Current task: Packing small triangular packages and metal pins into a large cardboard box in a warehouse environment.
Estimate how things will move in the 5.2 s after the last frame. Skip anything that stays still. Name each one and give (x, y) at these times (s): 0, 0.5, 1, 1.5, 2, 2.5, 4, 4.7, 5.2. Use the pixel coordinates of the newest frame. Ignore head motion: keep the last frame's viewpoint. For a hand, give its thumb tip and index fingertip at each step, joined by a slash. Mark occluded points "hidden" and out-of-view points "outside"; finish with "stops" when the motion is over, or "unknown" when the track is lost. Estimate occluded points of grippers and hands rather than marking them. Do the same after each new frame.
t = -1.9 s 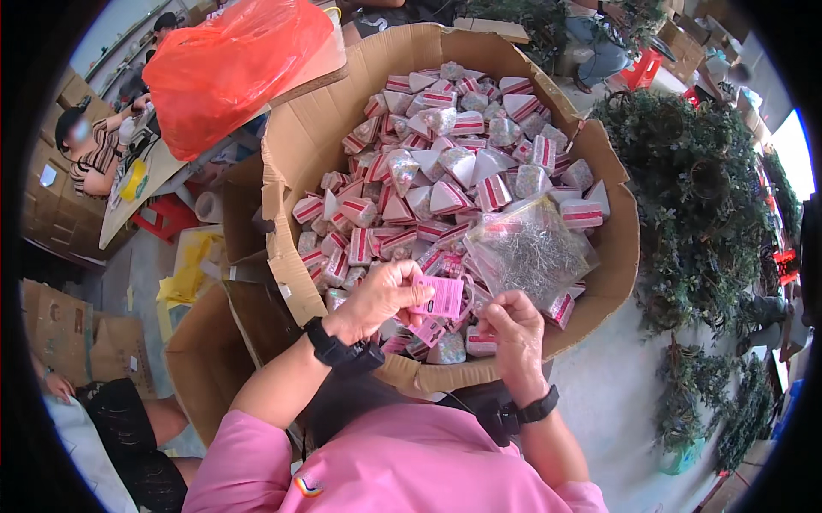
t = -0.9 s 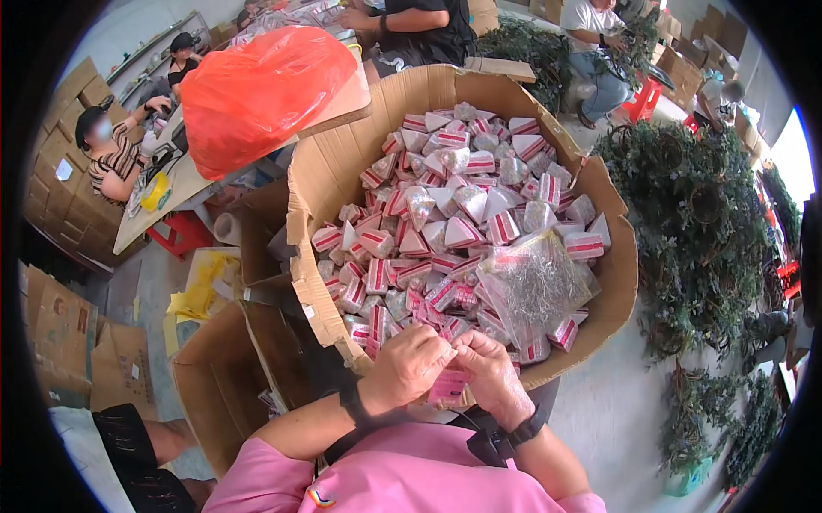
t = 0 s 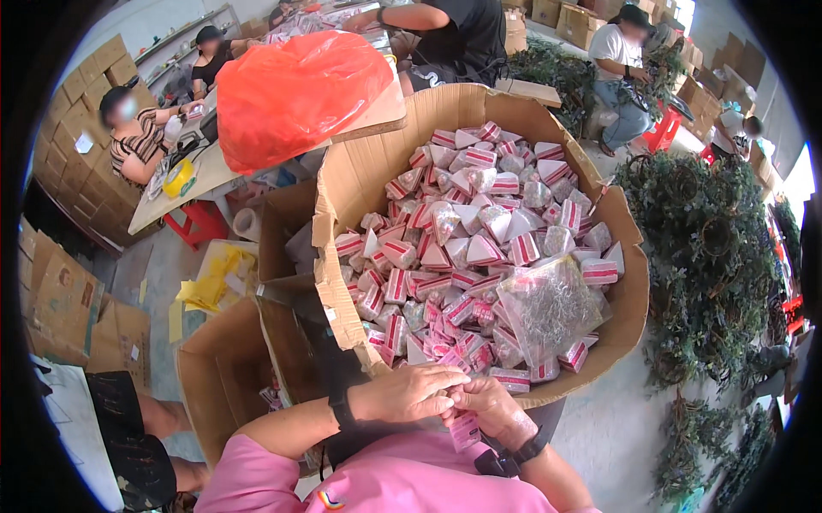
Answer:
pink paper hang tag: (464, 430) (463, 432) (461, 419) (516, 396) (528, 385) hidden hidden hidden hidden
triangular cake-slice ornament: hidden hidden hidden hidden hidden hidden (475, 262) (454, 311) (447, 325)
left hand: (451, 402)/(464, 376) (448, 397)/(442, 385) (451, 384)/(440, 388) (454, 374)/(451, 382) (493, 288)/(489, 287) (498, 372)/(488, 356) (482, 277)/(478, 249) (461, 334)/(444, 285) (457, 361)/(431, 299)
right hand: (453, 394)/(444, 401) (454, 392)/(450, 399) (456, 400)/(453, 383) (461, 382)/(458, 377) (514, 353)/(515, 349) (497, 362)/(499, 357) (519, 365)/(516, 361) (497, 354)/(495, 343) (485, 363)/(485, 353)

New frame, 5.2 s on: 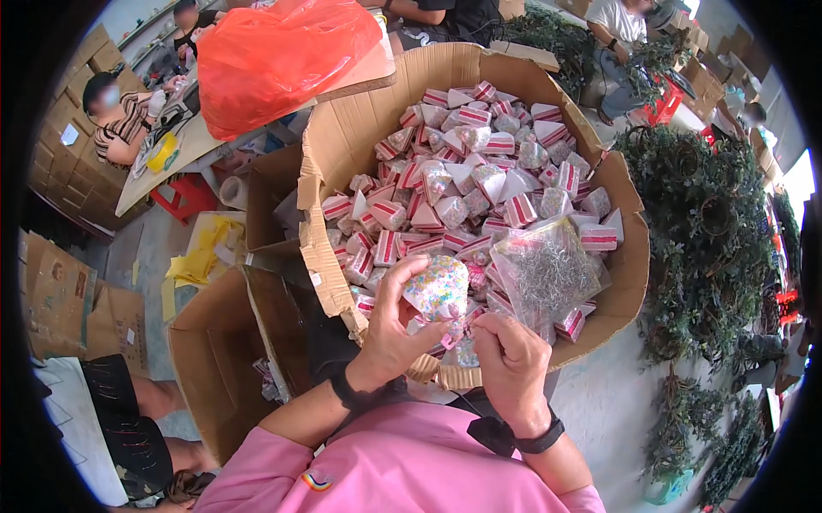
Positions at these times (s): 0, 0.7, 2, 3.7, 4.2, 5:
triangular cake-slice ornament: (438, 289) (441, 289) (203, 338) hidden hidden hidden
left hand: (449, 328)/(421, 261) (449, 329)/(428, 266) (201, 336)/(181, 315) (450, 306)/(467, 299) (446, 322)/(464, 313) (446, 306)/(437, 312)
right hand: (479, 332)/(479, 320) (480, 328)/(480, 318) (554, 277)/(559, 268) (476, 317)/(474, 318) (471, 327)/(470, 323) (479, 309)/(482, 291)

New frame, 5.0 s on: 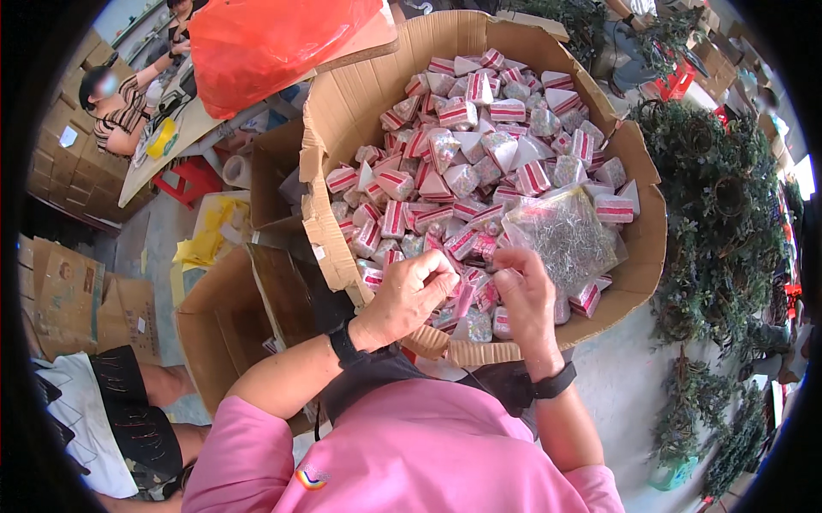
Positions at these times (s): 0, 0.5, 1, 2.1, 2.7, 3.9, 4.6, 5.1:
pink paper hang tag: (460, 298) (477, 354) (478, 364) (480, 372) hidden hidden hidden (515, 348)
triangular cake-slice ornament: hidden hidden hidden hidden hidden hidden (396, 193) (412, 219)
left hand: (455, 278)/(446, 284) (451, 299)/(458, 281) (444, 325)/(459, 293) (440, 315)/(450, 312) (447, 323)/(442, 327) (391, 163)/(387, 172) (404, 174)/(398, 181) (379, 216)/(410, 200)
right hand: (490, 282)/(493, 261) (466, 289)/(461, 303) (451, 310)/(450, 327) (444, 327)/(448, 323) (454, 327)/(452, 317) (498, 282)/(494, 275) (513, 261)/(511, 258) (505, 293)/(497, 304)

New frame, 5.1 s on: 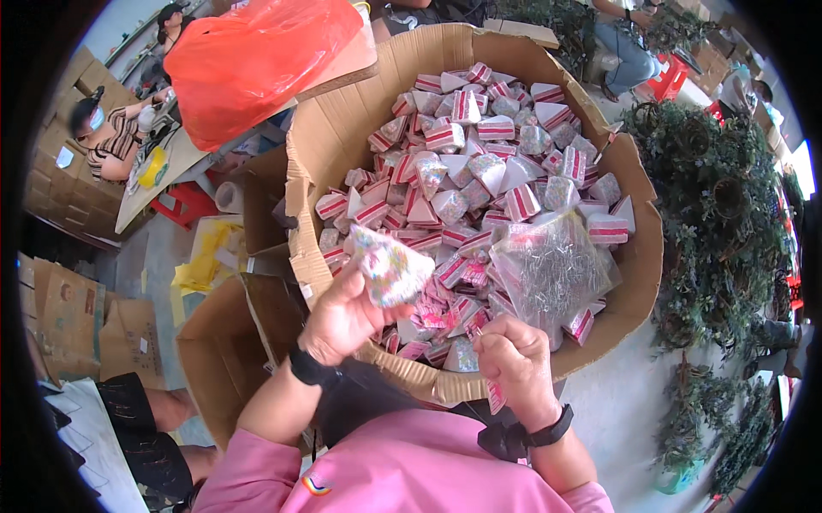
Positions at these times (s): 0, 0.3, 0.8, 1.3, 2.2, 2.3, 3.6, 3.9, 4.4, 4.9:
pink paper hang tag: (496, 394) (486, 419) (488, 429) (486, 426) hidden hidden (489, 432) (490, 428) (475, 422) (410, 331)
triangular cake-slice ornament: (390, 267) (407, 329) (405, 337) (423, 355) (417, 365) (419, 358) (420, 345) (421, 344) (425, 343) (371, 319)
left hand: (354, 269)/(389, 244) (386, 325)/(410, 300) (420, 370)/(433, 347) (440, 384)/(437, 379) (389, 332)/(407, 326) (386, 324)/(404, 318) (431, 382)/(411, 331) (429, 380)/(410, 326) (434, 372)/(416, 325) (359, 318)/(354, 295)
right hand: (486, 340)/(479, 350) (471, 367)/(463, 379) (462, 369)/(458, 387) (451, 376)/(447, 387) (457, 371)/(449, 370) (456, 371)/(448, 370) (457, 375)/(453, 386) (454, 375)/(451, 387) (451, 360)/(450, 367) (370, 498)/(376, 489)

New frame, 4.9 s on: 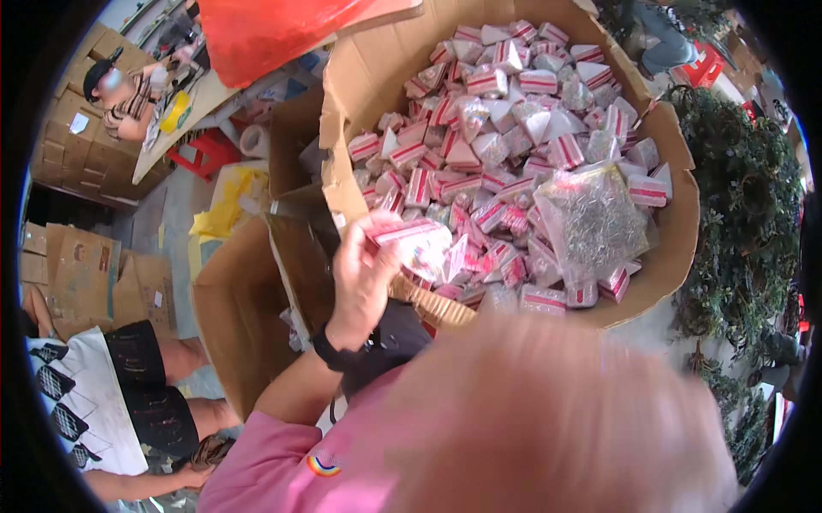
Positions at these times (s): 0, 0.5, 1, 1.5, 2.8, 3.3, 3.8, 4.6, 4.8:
pink paper hang tag: (453, 259) (234, 297) hidden hidden hidden hidden hidden hidden hidden
triangular cake-slice ornament: (411, 244) (225, 315) hidden hidden hidden hidden hidden hidden hidden
left hand: (399, 242)/(393, 218) (207, 307)/(198, 308) (302, 258)/(301, 244) (433, 266)/(436, 253) (524, 227)/(533, 243) (490, 241)/(493, 240) (499, 230)/(492, 233) (495, 255)/(514, 250) (488, 263)/(505, 255)
right hand: (457, 432)/(458, 419) (537, 192)/(539, 217) (610, 214)/(611, 213) (629, 206)/(628, 211) (529, 234)/(532, 227) (568, 244)/(564, 247) (567, 250)/(563, 257) (518, 255)/(522, 254) (515, 252)/(517, 253)

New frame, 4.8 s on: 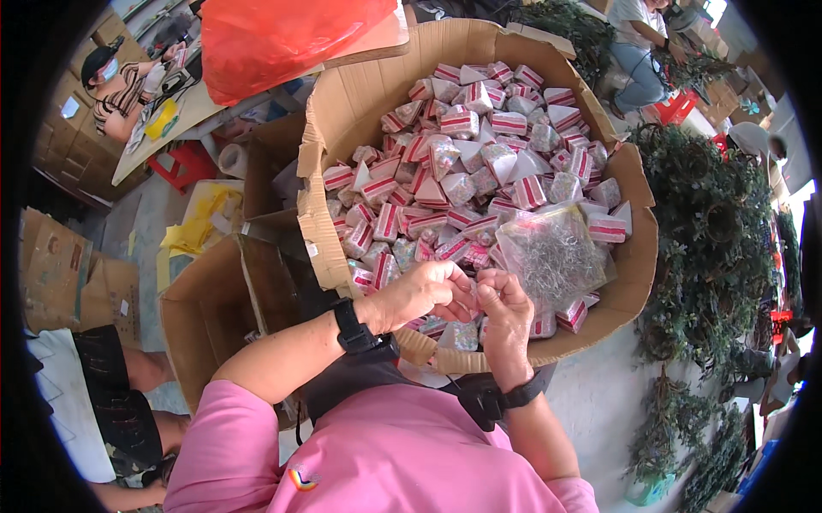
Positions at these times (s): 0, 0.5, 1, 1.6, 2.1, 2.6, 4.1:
pink paper hang tag: (465, 300) (473, 330) (482, 364) (473, 370) (444, 384) hidden (518, 376)
left hand: (454, 298)/(470, 290) (459, 283)/(452, 285) (448, 321)/(471, 294) (438, 357)/(439, 312) (427, 346)/(418, 344) (442, 274)/(431, 289) (417, 294)/(436, 254)
right hand: (480, 288)/(481, 289) (472, 284)/(466, 282) (458, 310)/(455, 318) (448, 317)/(446, 330) (434, 341)/(431, 334) (448, 290)/(449, 277) (507, 311)/(503, 306)

